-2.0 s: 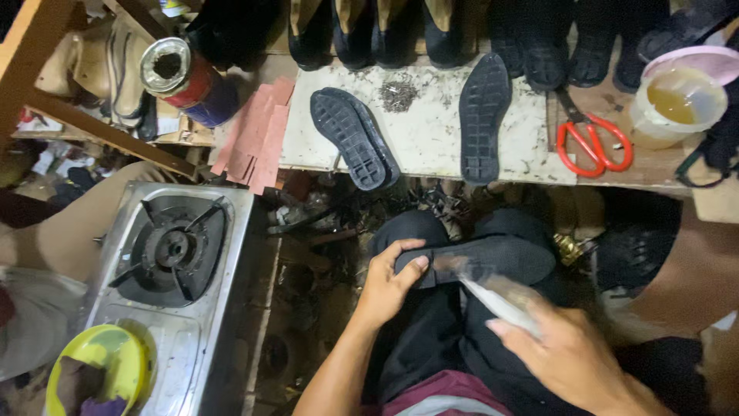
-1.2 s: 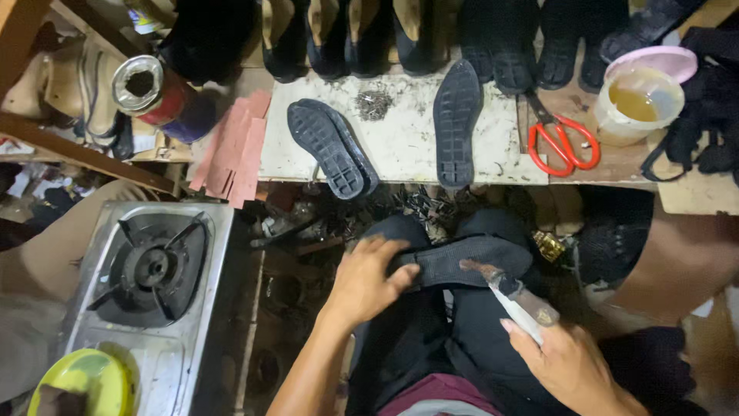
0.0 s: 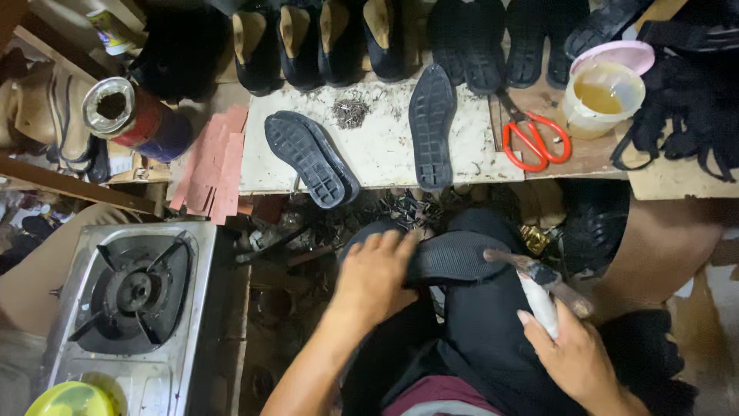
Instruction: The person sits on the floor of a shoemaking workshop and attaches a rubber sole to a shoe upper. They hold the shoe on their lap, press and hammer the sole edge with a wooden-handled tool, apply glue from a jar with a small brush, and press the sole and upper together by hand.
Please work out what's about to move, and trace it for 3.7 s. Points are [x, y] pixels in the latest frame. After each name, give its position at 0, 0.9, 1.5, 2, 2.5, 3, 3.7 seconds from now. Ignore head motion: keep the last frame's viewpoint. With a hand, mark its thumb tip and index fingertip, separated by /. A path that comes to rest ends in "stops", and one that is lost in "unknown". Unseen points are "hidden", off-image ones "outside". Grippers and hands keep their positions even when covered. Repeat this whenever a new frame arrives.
white-handled cobbler's hammer: [539, 298] [470, 247] [499, 131] [507, 147] stops
black shoe on wooden last: [445, 259] [432, 243] [438, 270] [444, 304] [455, 319] [452, 319] [443, 325]
left hand: [406, 296]/[408, 229] [401, 277]/[372, 230] [401, 285]/[383, 242] [437, 323]/[405, 245] [448, 339]/[420, 261] [389, 320]/[382, 271] [433, 353]/[437, 315]
right hand: [527, 321]/[545, 306] [470, 275]/[486, 257] [507, 161]/[515, 125] [444, 284]/[436, 263] [429, 295]/[450, 282] [522, 336]/[507, 284] [486, 305]/[480, 265]

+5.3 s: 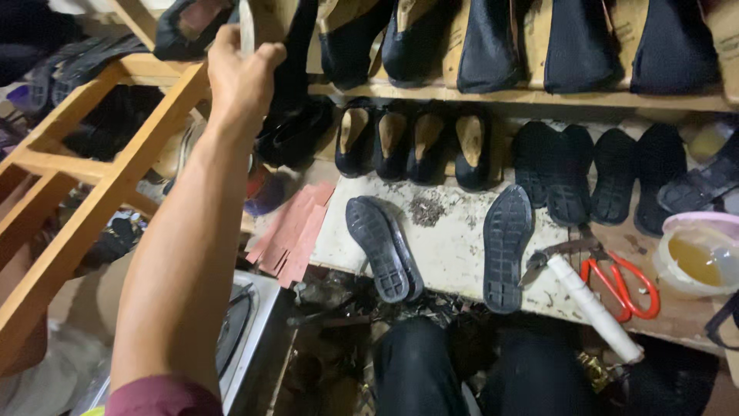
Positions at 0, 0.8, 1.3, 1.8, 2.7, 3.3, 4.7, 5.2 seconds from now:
black shoe on wooden last: [281, 40] [299, 61] [299, 61] [299, 61] [299, 61] hidden hidden hidden
black shoe upper on wooden last: [191, 25] [198, 46] [202, 58] outside outside outside outside outside
black rubber sole: [378, 248] [378, 248] [378, 248] [378, 248] [453, 303] [551, 412] outside outside

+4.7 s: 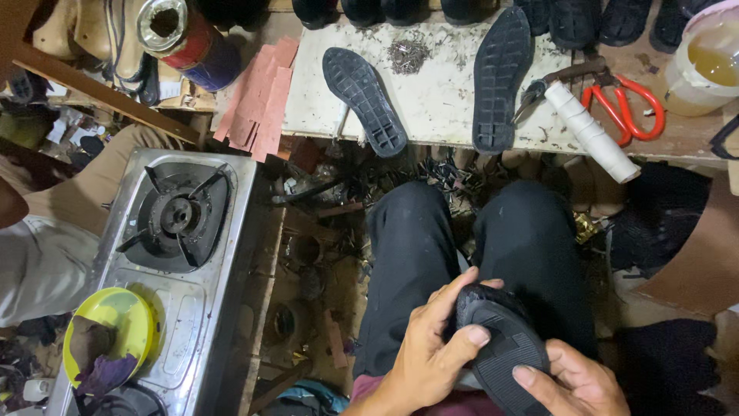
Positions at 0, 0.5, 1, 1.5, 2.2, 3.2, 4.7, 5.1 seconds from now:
black shoe upper on wooden last: [494, 312] [492, 331] [474, 351] [467, 359] [460, 363] [474, 373] [499, 262] [497, 255]
black rubber sole: [508, 356] [494, 371] [469, 390] [460, 395] [448, 399] [467, 409] [491, 324] [488, 321]
left hand: [481, 330]/[477, 271] [463, 340]/[469, 305] [440, 364]/[437, 340] [429, 370]/[431, 347] [405, 367]/[397, 354] [452, 391]/[439, 356] [489, 297]/[477, 268] [480, 283]/[475, 265]
right hand: [523, 374]/[521, 365] [506, 400]/[505, 385] [481, 407]/[485, 396] [469, 402]/[490, 399] [481, 410]/[483, 398] [482, 402]/[499, 388] [506, 312]/[513, 287] [503, 300]/[508, 277]

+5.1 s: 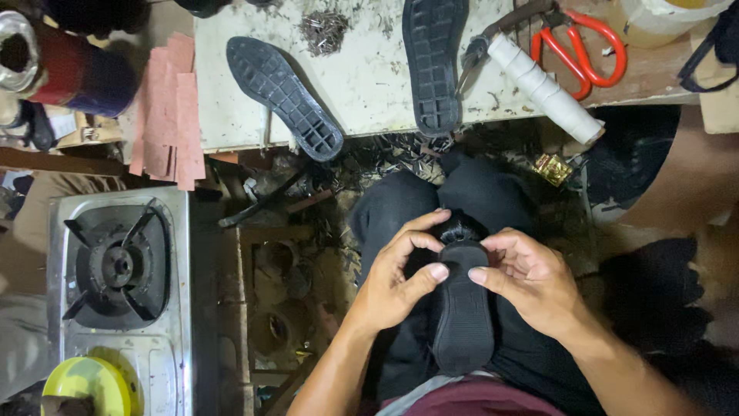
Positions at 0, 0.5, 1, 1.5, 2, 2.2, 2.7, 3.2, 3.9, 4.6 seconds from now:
black shoe upper on wooden last: [463, 233] [462, 234] [462, 257] [463, 298] [457, 232] [458, 227] [459, 220] [458, 217] [465, 282] [450, 328]
black rubber sole: [464, 307] [464, 311] [464, 330] [468, 380] [461, 314] [461, 309] [461, 300] [462, 296] [470, 340] [459, 370]
left hand: [447, 273]/[439, 254] [454, 280]/[442, 261] [453, 306]/[445, 285] outside/[448, 410] [445, 282]/[432, 259] [451, 272]/[435, 253] [448, 250]/[428, 239] [446, 241]/[437, 205] [470, 300]/[456, 276] [456, 359]/[445, 322]
right hand: [478, 277]/[481, 251] [473, 274]/[479, 245] [479, 297]/[488, 271] outside/[496, 415] [467, 275]/[477, 246] [469, 270]/[476, 240] [469, 258]/[478, 238] [472, 248]/[478, 233] [482, 309]/[493, 289] [465, 343]/[482, 326]

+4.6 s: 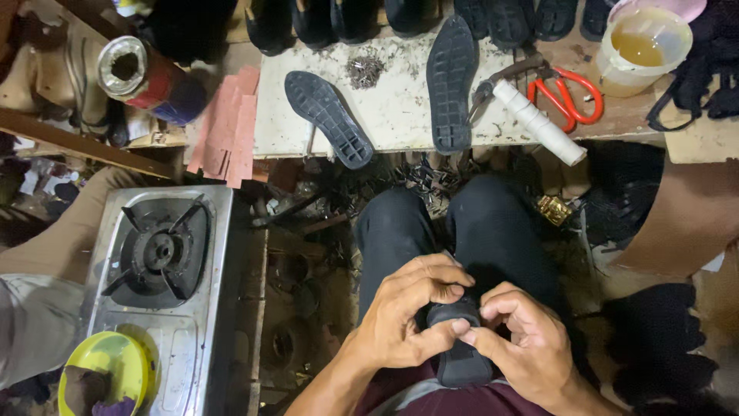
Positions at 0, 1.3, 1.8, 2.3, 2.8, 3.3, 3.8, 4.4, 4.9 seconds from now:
black shoe upper on wooden last: [456, 312] [440, 337] [436, 348] [440, 354] [461, 349] [469, 350] [474, 358] [482, 362] [481, 367]
black rubber sole: [463, 349] [442, 357] [438, 373] [442, 379] [463, 376] [467, 374] [474, 382] [483, 384] [483, 393]
left hand: [461, 329]/[453, 295] [428, 358]/[419, 330] [420, 384]/[413, 350] [418, 386]/[409, 356] [454, 384]/[472, 340] [451, 378]/[469, 338] [466, 380]/[481, 336] [470, 391]/[479, 343] [466, 394]/[479, 353]
right hand: [468, 335]/[485, 318] [459, 360]/[470, 335] [455, 379]/[472, 367] [466, 371]/[477, 347] [468, 381]/[483, 373] [467, 367]/[479, 340] [485, 384]/[497, 369] [482, 377]/[493, 357] [496, 394]/[506, 376]

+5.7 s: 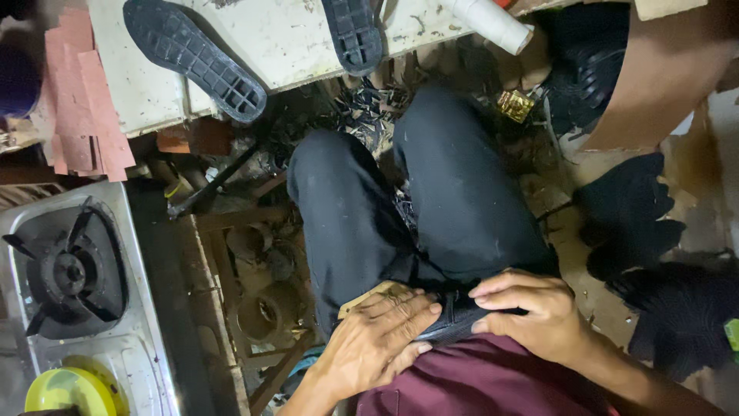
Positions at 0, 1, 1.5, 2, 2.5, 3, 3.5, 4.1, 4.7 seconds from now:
white-handled cobbler's hammer: [483, 15] [483, 15] [483, 15] [483, 15] [483, 15] [483, 15] [483, 15] [483, 15] [478, 57]
black shoe upper on wooden last: [445, 305] [371, 225] [380, 229] [378, 228] [431, 203] [447, 198] [456, 208] [383, 263] [397, 253]
black rubber sole: [454, 330] [355, 258] [372, 240] [387, 224] [401, 210] [417, 210] [420, 222] [380, 257] [414, 239]
left hand: [425, 350]/[434, 309] [360, 236]/[341, 171] [309, 193]/[383, 167] [305, 188]/[376, 163] [308, 199]/[349, 154] outside/[414, 396] outside/[380, 386] [344, 225]/[357, 191] [348, 178]/[367, 160]
right hand: [476, 327]/[481, 301] [439, 254]/[426, 189] [423, 318]/[419, 205] [424, 312]/[420, 209] [471, 209]/[442, 192] [487, 206]/[464, 186] [489, 212]/[463, 198] [482, 132]/[473, 108] [475, 59]/outside

